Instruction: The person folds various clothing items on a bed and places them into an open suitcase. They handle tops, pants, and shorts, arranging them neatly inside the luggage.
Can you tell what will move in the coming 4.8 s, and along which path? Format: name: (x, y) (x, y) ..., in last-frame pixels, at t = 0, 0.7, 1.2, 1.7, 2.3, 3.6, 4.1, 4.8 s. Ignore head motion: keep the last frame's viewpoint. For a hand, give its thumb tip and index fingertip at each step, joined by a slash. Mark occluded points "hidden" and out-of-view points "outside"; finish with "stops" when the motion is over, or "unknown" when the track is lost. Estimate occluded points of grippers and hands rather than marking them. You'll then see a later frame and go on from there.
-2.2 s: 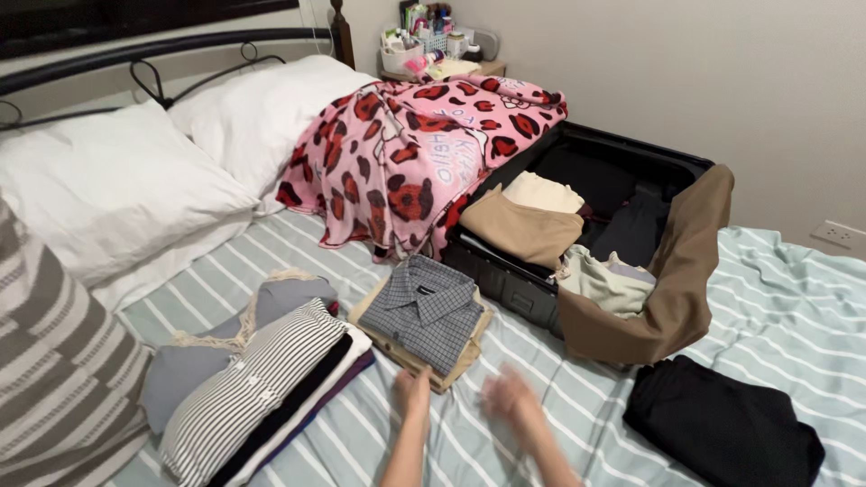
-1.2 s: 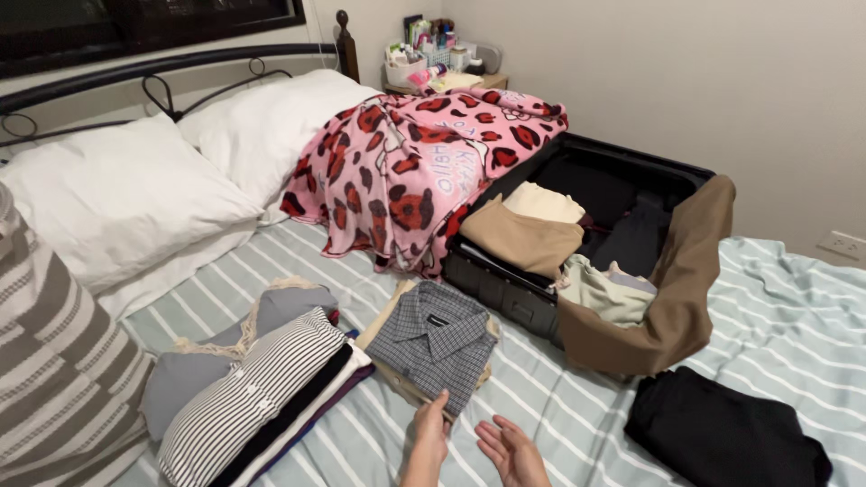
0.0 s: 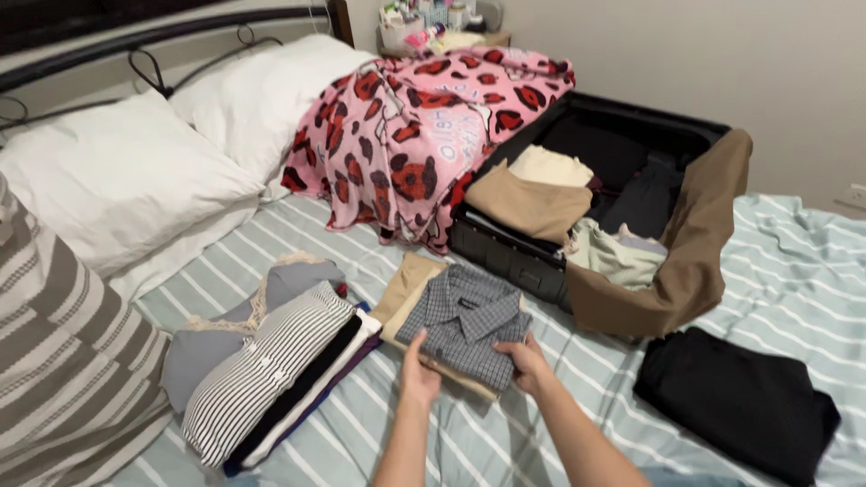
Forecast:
gray checked shirt: (467, 325) (570, 377) (566, 367) stops
tan zip-collar top: (409, 287) (409, 287) (409, 287) (437, 313) (442, 297) (645, 288) (646, 213) (618, 206)
cream collared shirt: (460, 380) (505, 358) (504, 347) stops
left hand: (427, 338)/(432, 335) (493, 366)/(491, 371) (428, 354)/(425, 356) (435, 342)/(424, 340) (434, 313)/(435, 308) (501, 272)/(504, 264) (552, 204)/(546, 187) (555, 176)/(546, 154)
right hand: (495, 347)/(508, 329) (610, 395)/(626, 381) (608, 389)/(644, 363) (523, 374)/(525, 346) (520, 373)/(522, 348) (668, 291)/(638, 273) (692, 212)/(663, 201) (640, 192)/(615, 192)

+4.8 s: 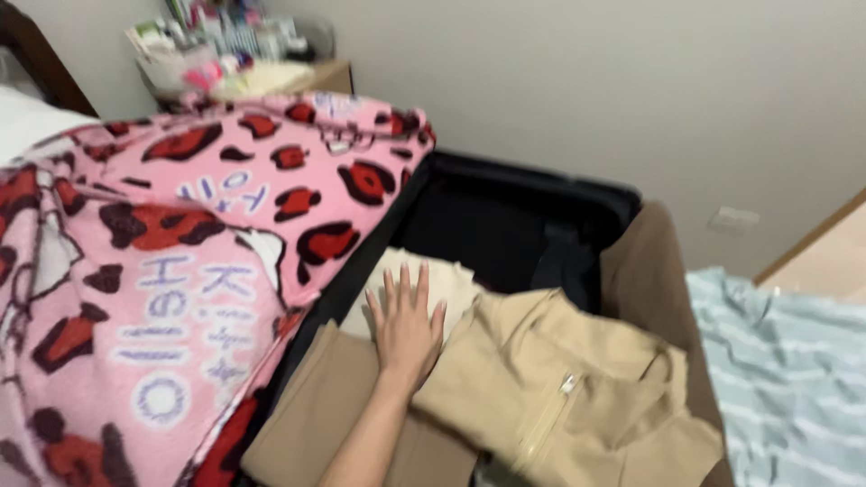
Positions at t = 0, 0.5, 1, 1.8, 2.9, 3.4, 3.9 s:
tan zip-collar top: (568, 399) (503, 264) (468, 234) (482, 236) stops
left hand: (444, 310)/(422, 270) (436, 315)/(407, 276) (434, 318)/(405, 280) (451, 312)/(425, 274) outside outside outside
right hand: (583, 312)/(541, 304) (551, 255)/(515, 258) (501, 265)/(512, 256) (666, 389)/(599, 363) outside outside outside

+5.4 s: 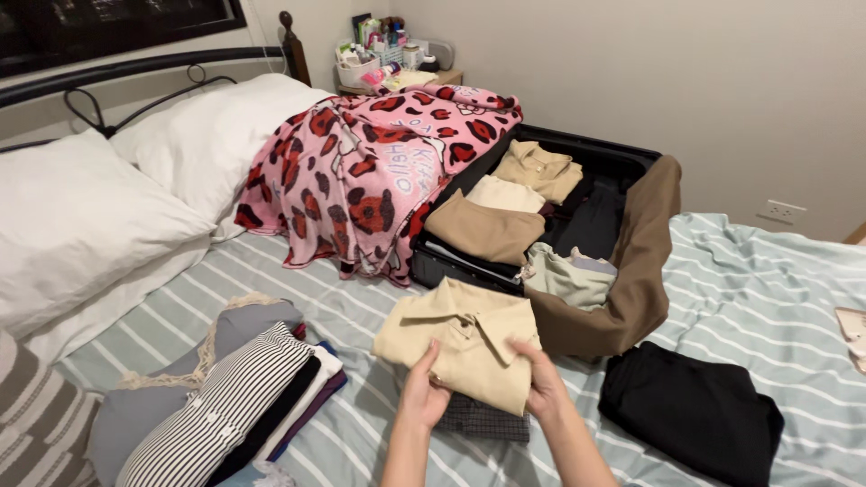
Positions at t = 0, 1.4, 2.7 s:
cream collared shirt: (463, 344) (571, 344) (553, 236)
left hand: (427, 340)/(443, 331) (479, 302)/(493, 307) (493, 229)/(480, 206)
right hand: (509, 342)/(497, 336) (598, 344)/(578, 336) (563, 192)/(549, 189)

